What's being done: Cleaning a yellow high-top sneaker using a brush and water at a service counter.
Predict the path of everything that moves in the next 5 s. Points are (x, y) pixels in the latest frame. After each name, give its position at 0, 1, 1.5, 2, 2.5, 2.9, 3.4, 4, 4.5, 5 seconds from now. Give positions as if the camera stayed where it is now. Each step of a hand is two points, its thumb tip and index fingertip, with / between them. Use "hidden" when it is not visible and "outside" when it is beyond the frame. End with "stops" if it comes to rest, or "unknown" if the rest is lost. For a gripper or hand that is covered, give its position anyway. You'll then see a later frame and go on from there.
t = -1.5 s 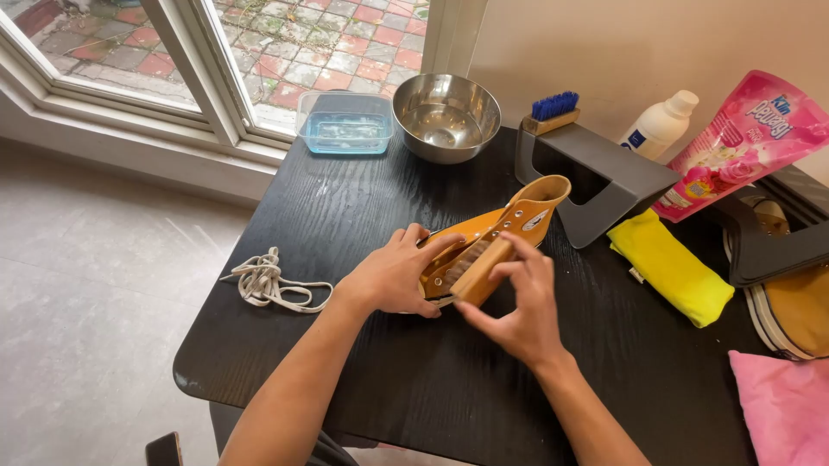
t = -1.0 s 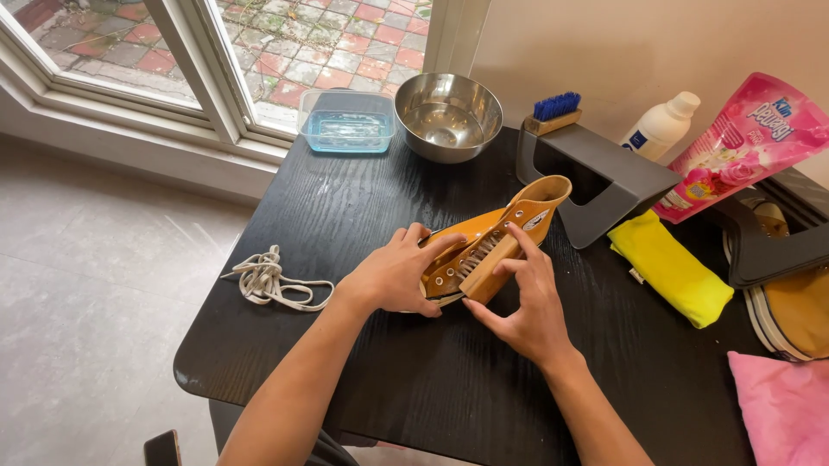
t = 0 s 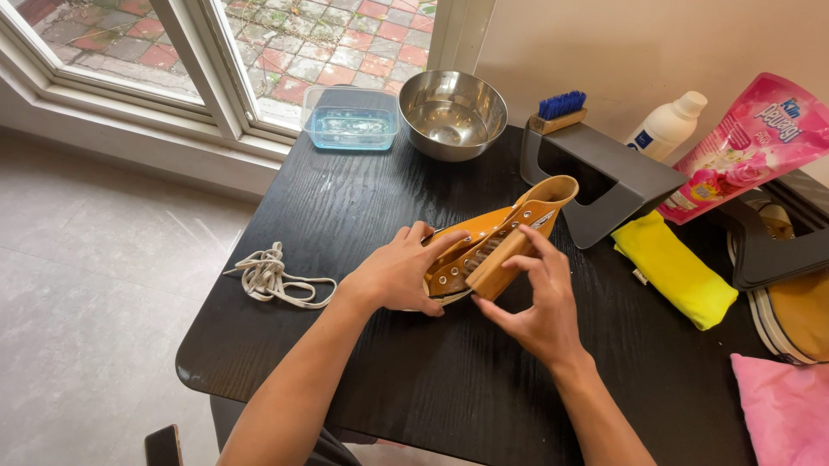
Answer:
wooden brush with brown bristles: (496, 263) (498, 262) (510, 255) (495, 262) (499, 258) (520, 248) (523, 248) (494, 262) (505, 256) (509, 255)
right hand: (477, 298)/(506, 267) (477, 296)/(511, 274) (484, 287)/(525, 271) (471, 296)/(510, 279) (473, 289)/(514, 278) (488, 276)/(533, 270) (493, 274)/(537, 272) (472, 298)/(510, 283) (481, 289)/(520, 277) (483, 286)/(522, 275)

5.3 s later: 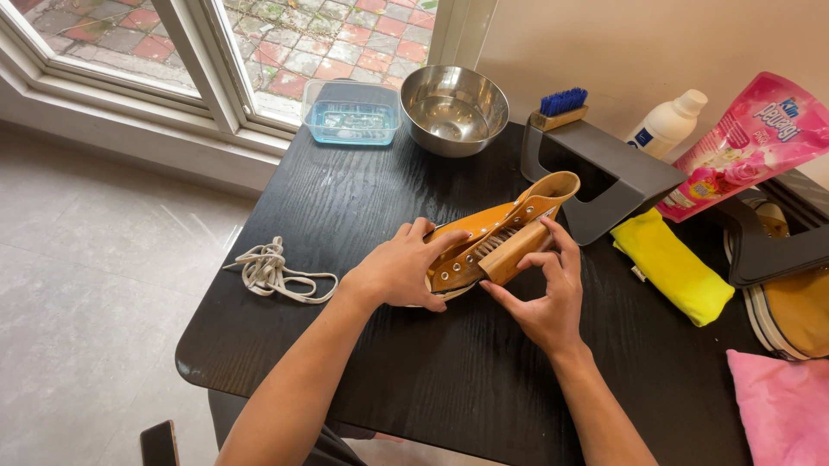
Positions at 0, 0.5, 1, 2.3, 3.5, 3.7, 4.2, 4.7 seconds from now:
wooden brush with brown bristles: (510, 250) (510, 250) (512, 251) (585, 232) (604, 230) (578, 236) (558, 241) (573, 243)
left hand: (444, 313)/(463, 232) (444, 312)/(463, 231) (445, 311)/(464, 231) (413, 308)/(441, 228) (415, 307)/(450, 226) stops
right hand: (485, 281)/(525, 269) (483, 283)/(524, 270) (486, 283)/(526, 271) (543, 252)/(595, 262) (556, 241)/(613, 246) (533, 253)/(581, 272) (517, 259)/(567, 273) (536, 257)/(590, 270)

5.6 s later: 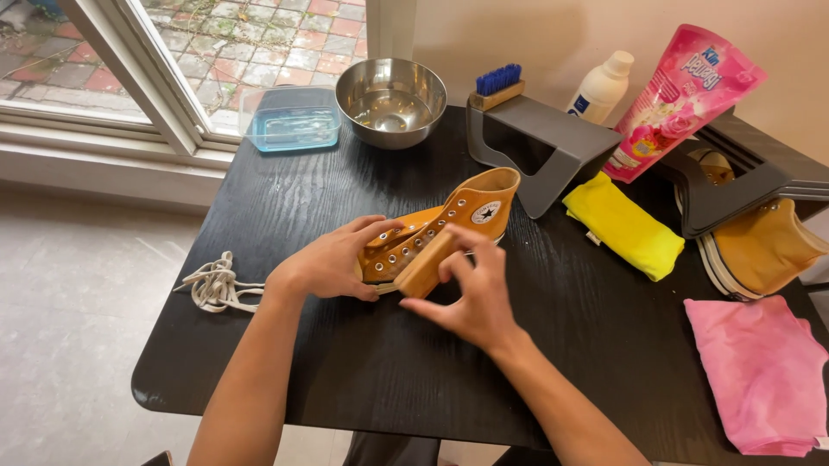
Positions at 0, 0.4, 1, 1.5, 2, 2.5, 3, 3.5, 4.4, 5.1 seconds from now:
wooden brush with brown bristles: (424, 263) (528, 215) (510, 215) (531, 196) (519, 226) (531, 221) (540, 215) (560, 210) (550, 217) (543, 222)
left hand: (376, 302)/(401, 221) (375, 304)/(396, 223) (372, 303)/(397, 222) (372, 303)/(397, 223) (373, 303)/(397, 225) (372, 303)/(397, 224) (374, 305)/(397, 226) (380, 299)/(387, 216) stops
right hand: (405, 303)/(451, 282) (500, 237)/(548, 237) (478, 243)/(531, 256) (500, 225)/(551, 234) (494, 260)/(538, 249) (509, 253)/(547, 248) (514, 244)/(556, 246) (531, 238)/(572, 245) (522, 245)/(561, 247) (521, 254)/(559, 254)

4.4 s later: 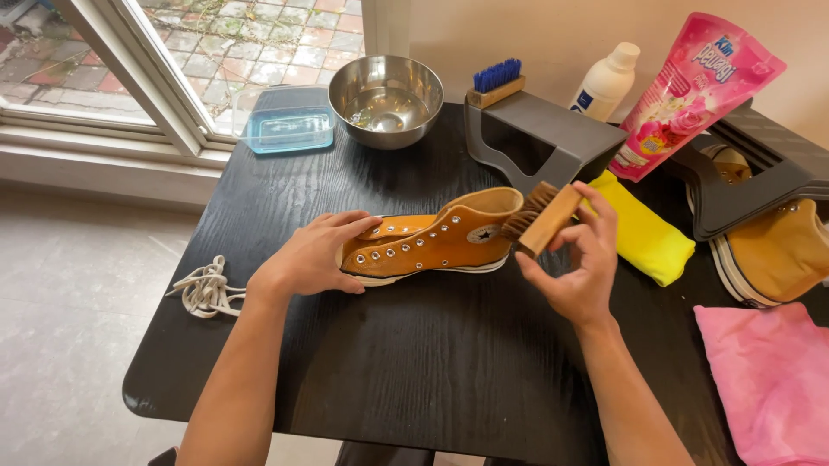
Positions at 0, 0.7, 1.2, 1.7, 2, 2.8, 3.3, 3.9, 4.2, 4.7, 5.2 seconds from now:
wooden brush with brown bristles: (544, 219) (538, 224) (526, 249) (531, 224) (528, 225) (525, 241) (527, 241) (541, 221) stops
right hand: (515, 249)/(556, 251) (515, 258)/(555, 258) (511, 283)/(547, 274) (507, 254)/(545, 257) (499, 257)/(547, 255) (508, 272)/(549, 253) (511, 271)/(550, 253) (522, 249)/(570, 219) (512, 254)/(546, 211) stops

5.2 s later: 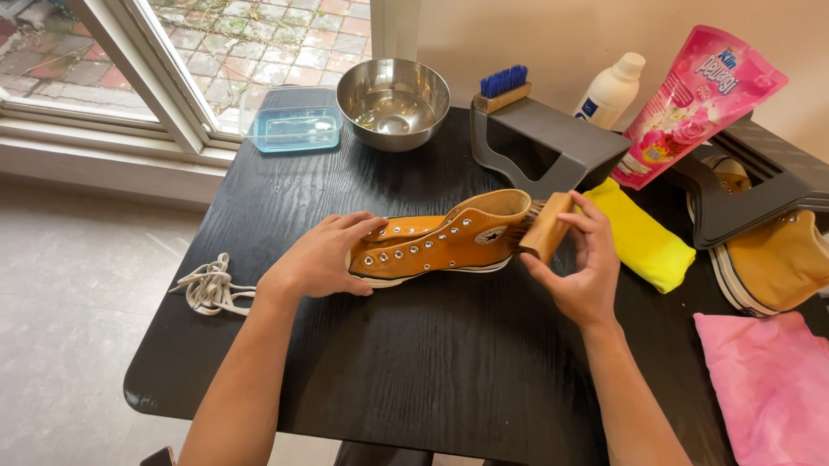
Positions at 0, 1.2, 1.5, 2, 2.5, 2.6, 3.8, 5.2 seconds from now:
wooden brush with brown bristles: (543, 227) (546, 223) (548, 219) (542, 222) (537, 224) (526, 238) stops
left hand: (369, 299)/(381, 220) (437, 269)/(433, 238) (428, 249)/(441, 235) (423, 250)/(441, 238) stops
right hand: (521, 253)/(558, 214) (524, 253)/(584, 202) (527, 247)/(570, 202) (518, 253)/(560, 206) (515, 258)/(553, 212) (510, 271)/(537, 223) (517, 260)/(544, 217) (507, 264)/(535, 212)

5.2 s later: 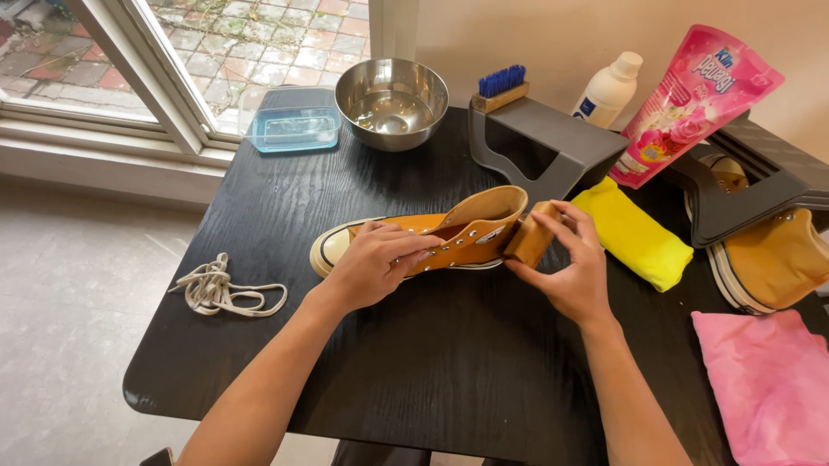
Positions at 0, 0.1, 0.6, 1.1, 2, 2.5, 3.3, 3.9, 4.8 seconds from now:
wooden brush with brown bristles: (531, 234) (544, 225) (540, 226) (529, 235) (537, 231) (548, 228) (533, 233) (497, 250) (523, 239)
left hand: (424, 255)/(440, 244) (424, 256)/(441, 244) (424, 255)/(440, 244) (423, 255)/(440, 244) (437, 263)/(450, 252) stops
right hand: (507, 264)/(535, 212) (520, 254)/(557, 207) (510, 256)/(552, 213) (496, 261)/(543, 222) (496, 253)/(550, 224) (507, 247)/(567, 218) (492, 259)/(545, 228) (465, 288)/(508, 252) (487, 270)/(534, 234)

